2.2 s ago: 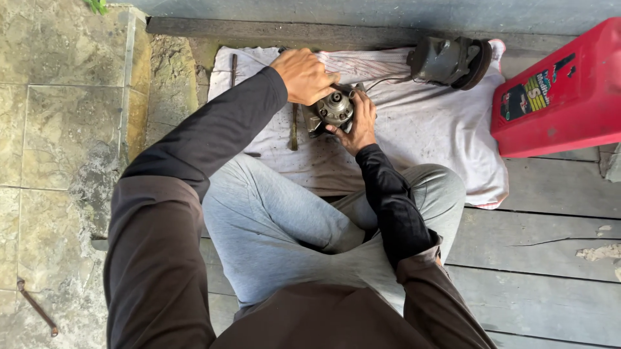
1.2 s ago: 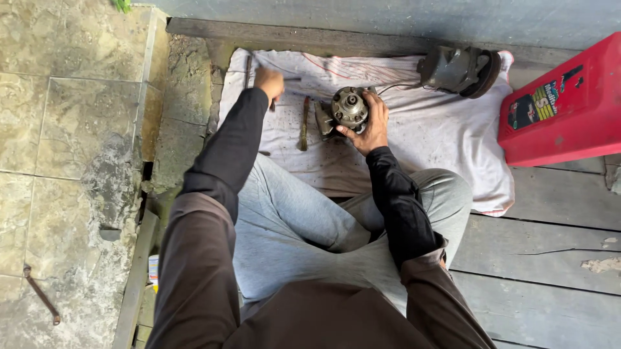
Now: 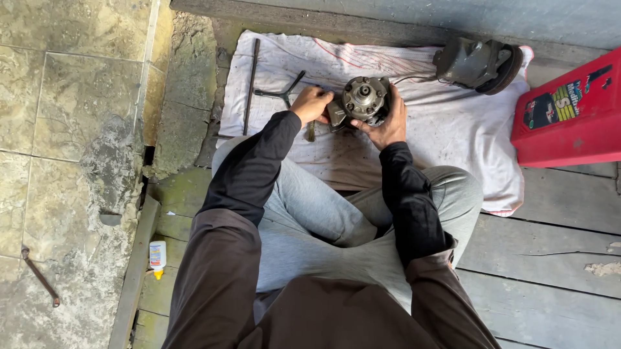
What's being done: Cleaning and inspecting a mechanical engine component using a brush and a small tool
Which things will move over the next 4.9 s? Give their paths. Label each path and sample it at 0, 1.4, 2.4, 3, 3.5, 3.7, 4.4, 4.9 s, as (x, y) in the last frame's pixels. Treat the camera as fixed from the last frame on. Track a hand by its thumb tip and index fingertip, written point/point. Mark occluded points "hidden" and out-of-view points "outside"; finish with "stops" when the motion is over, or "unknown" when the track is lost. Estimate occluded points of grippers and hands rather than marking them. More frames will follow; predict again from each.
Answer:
metal compressor body: (365, 101) (371, 109) (367, 109) (363, 107) (363, 111) (364, 109) (364, 110) (358, 113)
left hand: (332, 92)/(330, 98) (353, 87)/(346, 93) (336, 83)/(339, 94) (348, 88)/(337, 89) (342, 82)/(327, 110) (339, 89)/(327, 115) (341, 90)/(345, 96) (348, 96)/(351, 102)
right hand: (346, 122)/(389, 80) (359, 132)/(389, 89) (371, 120)/(402, 97) (376, 115)/(400, 94) (393, 109)/(398, 106) (395, 108)/(399, 103) (367, 130)/(408, 93) (349, 132)/(374, 112)

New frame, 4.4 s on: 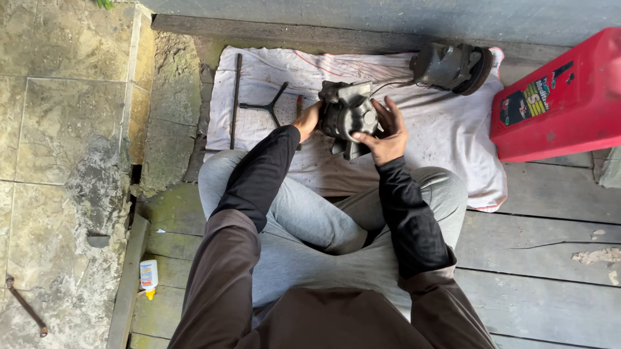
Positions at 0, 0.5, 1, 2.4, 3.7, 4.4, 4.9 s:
metal compressor body: (347, 116) (342, 119) (340, 116) (328, 114) (330, 113) (355, 107) (350, 106)
left hand: (324, 98)/(329, 103) (332, 103)/(335, 109) (325, 99)/(328, 100) (315, 98)/(316, 98) (310, 90)/(316, 95) (328, 92)/(322, 91) (347, 114)/(321, 73)
right hand: (351, 136)/(388, 98) (334, 138)/(357, 118) (331, 139)/(352, 121) (320, 136)/(339, 121) (330, 129)/(347, 113) (389, 112)/(386, 105) (392, 104)/(375, 98)

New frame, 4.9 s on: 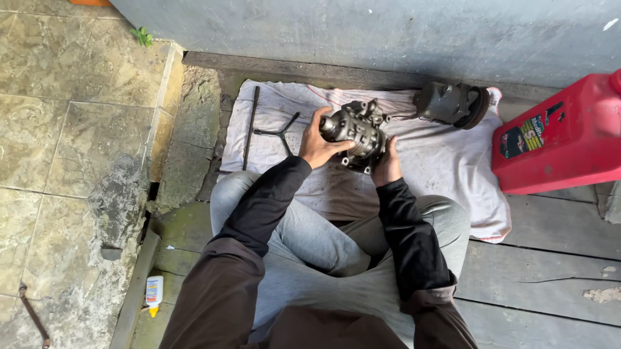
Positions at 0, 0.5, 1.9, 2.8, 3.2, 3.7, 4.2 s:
left hand: (354, 139)/(331, 103) (365, 163)/(346, 114) (324, 108)/(338, 109) (337, 119)/(348, 127) (340, 120)/(349, 130) stops
right hand: (397, 132)/(382, 127) (386, 140)/(366, 135) (363, 161)/(389, 135) (345, 161)/(386, 135) (338, 164)/(373, 127) stops

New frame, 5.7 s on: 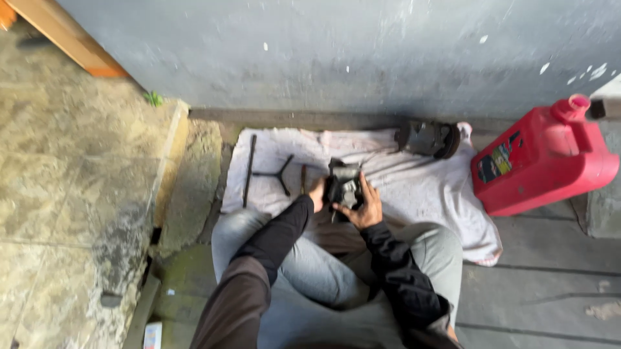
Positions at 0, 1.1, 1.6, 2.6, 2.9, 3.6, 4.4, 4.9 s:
red-tipped wooden paintbrush: (304, 179) (304, 179) (304, 179) (304, 179) (304, 179) (304, 179) (304, 179) (303, 196)
left hand: (331, 168)/(329, 178) (347, 196)/(342, 189) (341, 194)/(339, 184) (339, 188)/(340, 179) (335, 183)/(335, 177) (335, 180)/(336, 175) (301, 181)/(297, 179) (308, 196)/(302, 199)
right hand: (333, 207)/(361, 172) (342, 210)/(373, 176) (350, 211)/(373, 173) (346, 215)/(369, 177) (349, 212)/(366, 178) (332, 214)/(367, 174) (338, 205)/(371, 172) (336, 207)/(369, 173)

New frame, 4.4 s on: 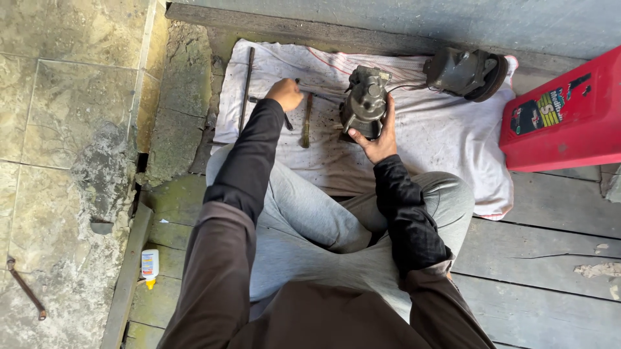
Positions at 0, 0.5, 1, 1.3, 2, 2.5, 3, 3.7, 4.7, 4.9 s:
red-tipped wooden paintbrush: (307, 120) (309, 120) (336, 82) (360, 107) (368, 110) (354, 87) (354, 88) (342, 83) (351, 81) (343, 72)
left hand: (302, 98)/(298, 94) (309, 115)/(301, 118) (331, 91)/(327, 81) (358, 117)/(353, 111) (360, 116)/(360, 113) (347, 94)/(346, 90) (349, 96)/(347, 92) (340, 93)/(338, 86) (348, 91)/(348, 81) (341, 79)/(338, 73)
right hand: (346, 130)/(390, 92) (344, 132)/(388, 93) (345, 134)/(390, 95) (345, 133)/(391, 93) (352, 127)/(398, 94) (346, 130)/(387, 93) (345, 129)/(385, 99) (360, 136)/(378, 95) (357, 130)/(368, 104) (357, 130)/(373, 102)

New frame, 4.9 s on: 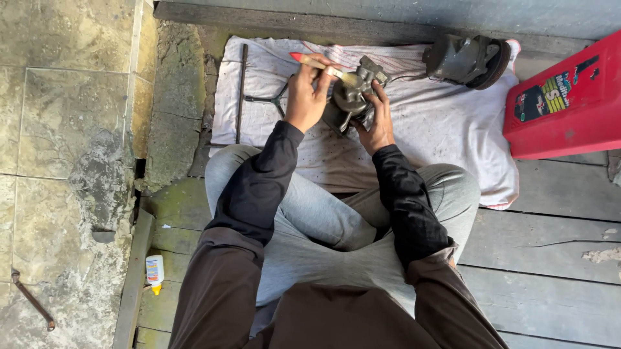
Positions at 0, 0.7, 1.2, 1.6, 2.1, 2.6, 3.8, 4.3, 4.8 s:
red-tipped wooden paintbrush: (325, 69) (365, 99) (343, 86) (350, 95) (327, 78) (318, 76) (320, 86) (323, 90) (323, 93)
left hand: (330, 72)/(327, 66) (380, 108)/(383, 98) (351, 91)/(352, 90) (352, 98)/(346, 95) (330, 83)/(330, 73) (326, 78)/(322, 75) (326, 85)/(326, 83) (330, 91)/(329, 88) (332, 93)/(331, 90)
right hand: (350, 122)/(365, 93) (349, 115)/(390, 83) (352, 119)/(390, 82) (352, 118)/(387, 81) (355, 120)/(386, 83) (357, 121)/(380, 81) (348, 123)/(379, 75) (347, 120)/(368, 71) (325, 126)/(368, 68)

